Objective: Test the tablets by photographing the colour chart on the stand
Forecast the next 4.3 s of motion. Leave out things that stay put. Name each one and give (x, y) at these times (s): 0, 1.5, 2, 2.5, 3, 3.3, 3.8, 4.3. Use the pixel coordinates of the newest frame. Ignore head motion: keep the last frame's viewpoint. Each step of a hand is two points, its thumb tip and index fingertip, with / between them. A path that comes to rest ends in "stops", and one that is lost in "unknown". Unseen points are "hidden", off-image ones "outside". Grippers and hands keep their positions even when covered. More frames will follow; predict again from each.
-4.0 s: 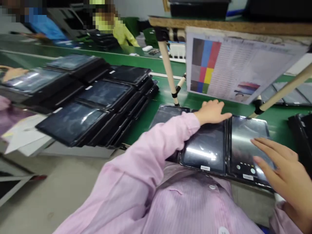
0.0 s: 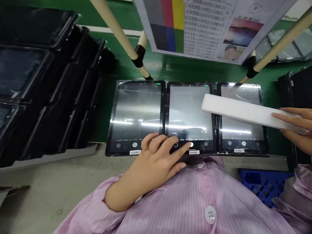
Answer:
black tablet: (137, 118) (137, 118) (137, 118) (137, 118) (128, 119) (90, 123) (188, 68) (195, 69)
white foam strip: (253, 114) (275, 119) (304, 168) stops
left hand: (183, 159)/(187, 146) (197, 156)/(203, 147) (176, 160)/(186, 148) (146, 159)/(151, 145) (92, 124)/(104, 110) (47, 136)/(82, 104) (162, 144)/(112, 88) (190, 141)/(120, 89)
right hand: (280, 126)/(273, 115) (259, 136)/(267, 129) (277, 158)/(262, 143) unknown

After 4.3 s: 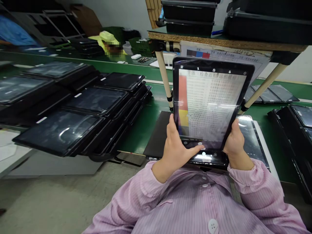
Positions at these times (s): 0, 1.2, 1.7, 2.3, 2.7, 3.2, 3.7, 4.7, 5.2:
black tablet: (210, 105) (158, 133) stops
black tablet: (210, 158) (210, 158) (205, 138) (211, 151) (210, 121) (212, 112) (212, 111) (202, 136) (206, 137)
black tablet: (251, 140) (251, 140) (251, 140) (251, 140) (251, 140) (251, 140) (251, 140) (243, 141) (243, 143)
left hand: (204, 145)/(172, 112) (142, 132)/(143, 123) (162, 153)/(162, 159) (181, 167)/(189, 160) (174, 147)/(173, 125) (200, 147)/(169, 120) (200, 148)/(170, 121) (185, 128)/(183, 119) (194, 129)/(187, 115)
right hand: (234, 116)/(215, 112) (217, 108)/(213, 106) (215, 101)/(216, 110) (252, 107)/(241, 99) (244, 123)/(228, 112) (241, 114)/(220, 113) (242, 114)/(219, 114) (249, 117)/(246, 115) (256, 114)/(250, 120)

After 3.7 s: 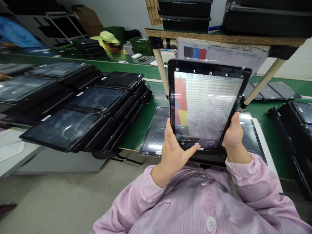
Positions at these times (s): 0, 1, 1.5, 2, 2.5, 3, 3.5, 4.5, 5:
black tablet: (207, 107) (199, 133) (203, 134) (204, 154) stops
black tablet: (251, 136) (240, 138) (240, 140) (245, 134) (206, 106) (208, 103) (204, 104) (249, 139) (242, 139)
left hand: (197, 144)/(167, 117) (183, 124)/(182, 116) (191, 126)/(185, 112) (209, 137)/(211, 127) (194, 141)/(169, 114) (201, 142)/(166, 114) (202, 144)/(167, 115) (230, 132)/(231, 124) (202, 139)/(208, 129)
right hand: (238, 109)/(216, 110) (247, 113)/(245, 112) (255, 111)/(249, 118) (275, 100)/(276, 91) (242, 95)/(221, 92) (240, 98)/(218, 87) (243, 95)/(216, 89) (292, 119)/(268, 110) (249, 135)/(237, 133)

